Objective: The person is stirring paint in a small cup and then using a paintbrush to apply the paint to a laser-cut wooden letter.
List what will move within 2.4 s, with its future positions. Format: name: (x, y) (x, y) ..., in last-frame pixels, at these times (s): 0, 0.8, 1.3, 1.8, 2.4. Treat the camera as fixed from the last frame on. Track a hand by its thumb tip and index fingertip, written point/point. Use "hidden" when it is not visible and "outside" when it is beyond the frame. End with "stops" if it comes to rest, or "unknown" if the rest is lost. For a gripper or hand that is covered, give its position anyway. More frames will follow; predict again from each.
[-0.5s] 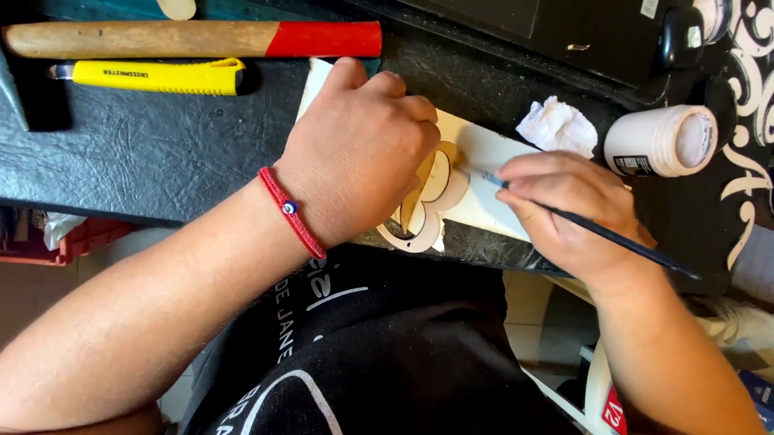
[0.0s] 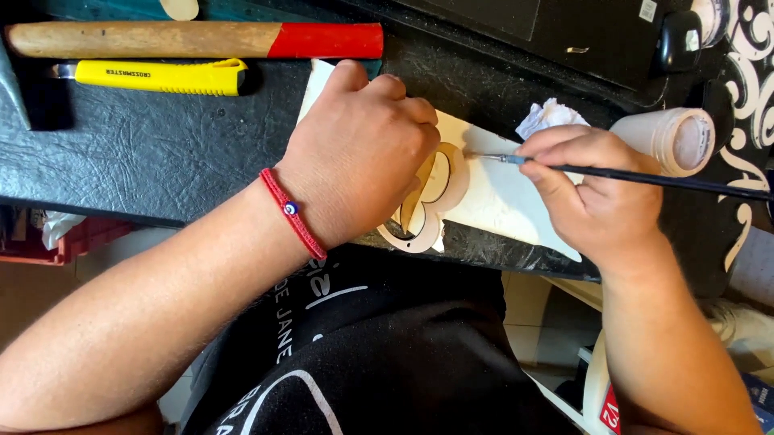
thin black paintbrush: (620, 175) (586, 178) (653, 243) (573, 162) (617, 186)
left hand: (412, 156)/(406, 157) (412, 156)/(409, 156) (415, 178)/(426, 113) (419, 169)/(419, 123) (419, 177)/(412, 128)
right hand: (526, 166)/(546, 162) (488, 168)/(513, 165) (579, 211)/(603, 210) (489, 146)/(508, 144) (513, 192)/(531, 184)

